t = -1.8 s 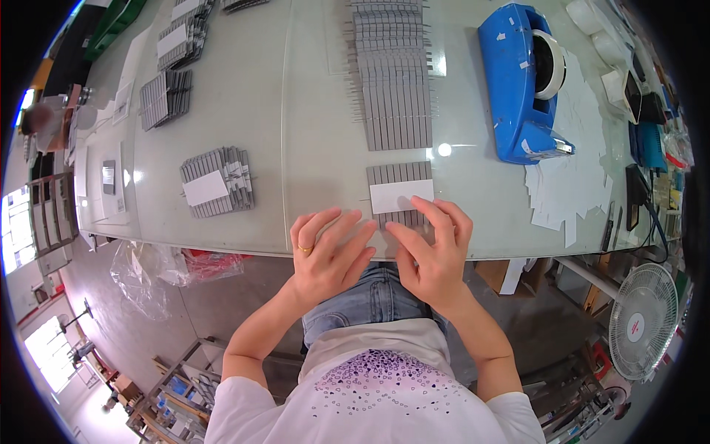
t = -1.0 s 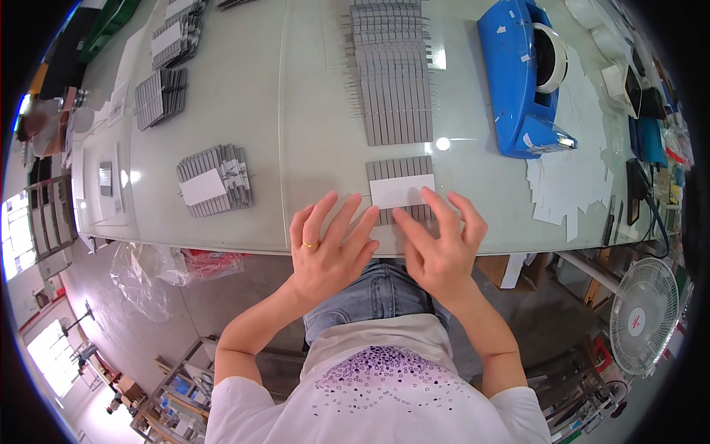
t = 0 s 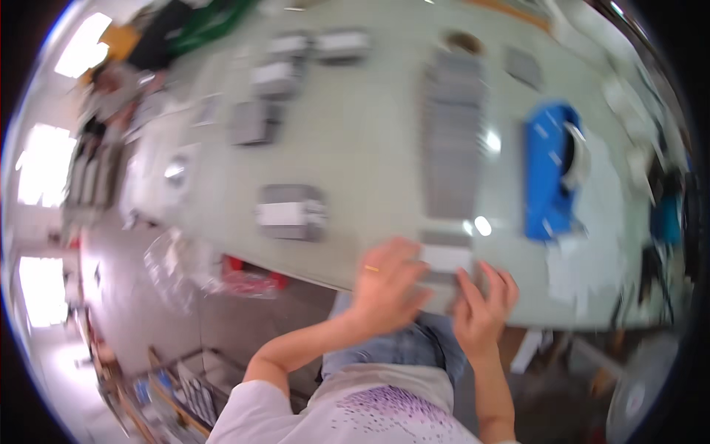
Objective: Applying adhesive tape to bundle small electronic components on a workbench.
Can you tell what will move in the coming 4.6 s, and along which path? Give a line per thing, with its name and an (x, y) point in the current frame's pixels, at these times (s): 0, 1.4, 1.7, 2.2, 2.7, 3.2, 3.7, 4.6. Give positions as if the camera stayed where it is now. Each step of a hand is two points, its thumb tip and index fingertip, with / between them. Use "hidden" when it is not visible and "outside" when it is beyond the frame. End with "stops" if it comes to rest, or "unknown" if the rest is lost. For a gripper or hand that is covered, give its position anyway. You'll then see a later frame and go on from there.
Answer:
gray strip bundle with white label: (446, 258) (280, 209) stops
sheet of gray strips: (450, 193) (450, 193) (450, 193) (451, 193) (444, 256) stops
white paper label: hidden hidden hidden hidden hidden hidden (533, 297) (470, 269)
left hand: (424, 292)/(428, 255) (335, 261)/(335, 228) (440, 286)/(449, 264) (433, 284)/(441, 269) (407, 284)/(414, 260) (406, 286)/(409, 256) (411, 288)/(412, 257) (415, 294)/(418, 258)
right hand: (466, 300)/(463, 273) (480, 279)/(478, 257) (471, 266)/(469, 241) (460, 246)/(452, 219) (467, 307)/(479, 279) (495, 327)/(520, 307) (527, 317)/(531, 308) (498, 272)/(498, 268)

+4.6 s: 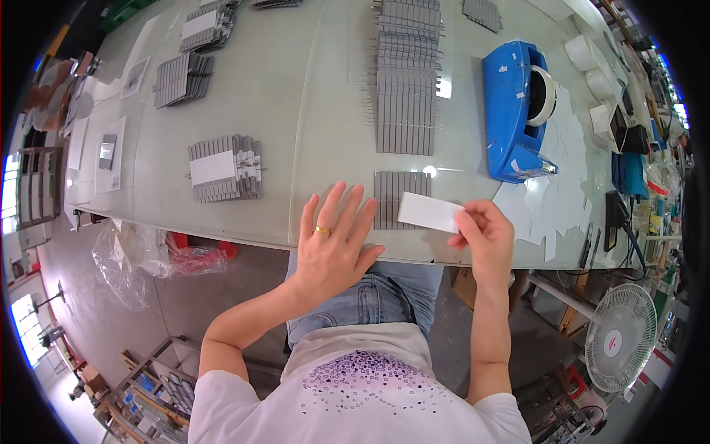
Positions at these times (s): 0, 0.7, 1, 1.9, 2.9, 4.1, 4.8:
white paper label: (430, 212) (405, 202) (411, 202) (403, 203) stops
piece of clear tape: hidden hidden hidden hidden hidden (538, 194) (530, 218)
left hand: (373, 245)/(372, 204) (377, 247)/(373, 204) (382, 250)/(380, 205) (378, 258)/(381, 231) (372, 258)/(377, 232) (520, 188)/(527, 192) (532, 203)/(526, 195)
right hand: (462, 214)/(462, 210) (432, 195)/(431, 198) (442, 198)/(442, 193) (395, 241)/(395, 234) (389, 243)/(387, 234) (540, 198)/(540, 196) (526, 231)/(527, 230)

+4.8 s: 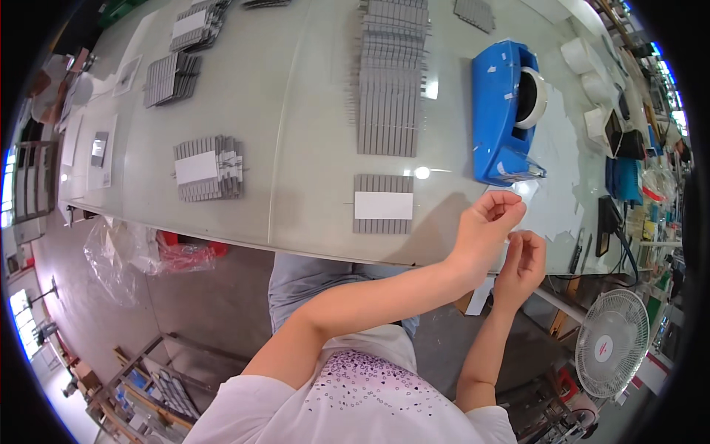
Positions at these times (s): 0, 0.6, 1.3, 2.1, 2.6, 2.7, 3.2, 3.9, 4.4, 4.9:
piece of clear tape: (517, 222) (384, 248) (373, 240) (393, 245) (401, 240) (400, 240) (383, 222) (383, 221) hidden hidden
left hand: (519, 207)/(513, 199) (362, 256)/(360, 253) (362, 254)/(360, 257) (370, 256)/(366, 254) (393, 258)/(392, 257) (392, 258)/(392, 257) (361, 226)/(349, 229) (360, 221)/(347, 210) (344, 243)/(351, 221) (344, 249)/(350, 221)
right hand: (513, 235)/(514, 234) (400, 244)/(405, 241) (377, 252)/(380, 250) (409, 245)/(417, 241) (406, 246)/(413, 245) (405, 246)/(413, 245) (401, 226)/(412, 227) (408, 223)/(421, 223) (366, 247)/(369, 220) (379, 249)/(388, 218)

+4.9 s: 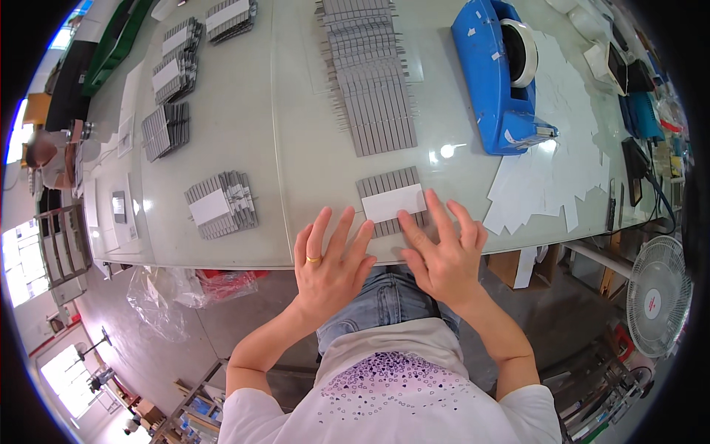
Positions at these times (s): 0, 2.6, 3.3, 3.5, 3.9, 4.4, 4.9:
sheet of gray strips: (383, 122) (389, 166) (397, 196) stops
white paper label: hidden hidden (530, 219) (548, 199) (592, 183) (404, 198) (400, 197)
right hand: (403, 247)/(406, 214) (407, 223)/(401, 197) (540, 232)/(543, 231) (567, 207)/(563, 205) (598, 199)/(597, 197) (433, 183)/(434, 186) (435, 184)/(437, 182)

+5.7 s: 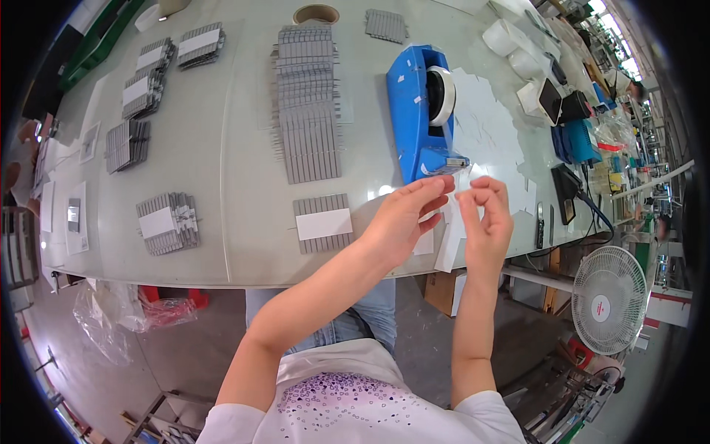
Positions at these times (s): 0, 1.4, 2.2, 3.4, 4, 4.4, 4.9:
piece of clear tape: (459, 186) (345, 270) (326, 261) (331, 262) (333, 262) (331, 237) (331, 238)
left hand: (441, 180)/(449, 180) (321, 289)/(315, 284) (321, 274)/(317, 281) (326, 275)/(321, 281) (329, 275)/(324, 277) (309, 245)/(301, 249) (311, 242)/(306, 246)
right hand: (459, 196)/(460, 196) (367, 264)/(367, 260) (329, 263)/(330, 261) (337, 265)/(336, 262) (338, 263)/(339, 260) (350, 235)/(359, 234) (348, 237)/(359, 237)

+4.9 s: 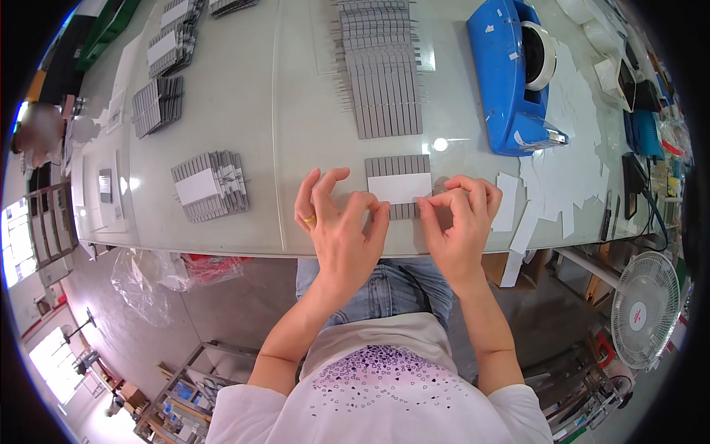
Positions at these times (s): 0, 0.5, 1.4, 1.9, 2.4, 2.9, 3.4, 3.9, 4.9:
sheet of gray strips: (399, 186) (399, 186) (399, 186) (399, 186) (401, 220) (190, 184) stops
white paper label: (399, 189) (399, 189) (399, 189) (399, 189) (406, 222) (191, 180) (194, 187) stops
sheet of gray strips: (388, 108) (388, 108) (388, 108) (388, 108) (388, 108) (388, 108) (389, 106) (397, 185) (397, 185)
left hand: (379, 206)/(374, 211) (377, 205)/(361, 191) (368, 236)/(371, 207) (372, 241)/(370, 205) (399, 259)/(393, 220) (186, 207)/(183, 180) (240, 233)/(229, 200) (364, 234)/(360, 200) (367, 227)/(364, 194)
right hand: (421, 202)/(434, 204) (430, 200)/(445, 202) (378, 245)/(383, 205) (425, 232)/(430, 196) (453, 232)/(458, 191) (426, 211)/(430, 171) (393, 176)/(396, 138) (433, 254)/(457, 215) (539, 189)/(536, 189)

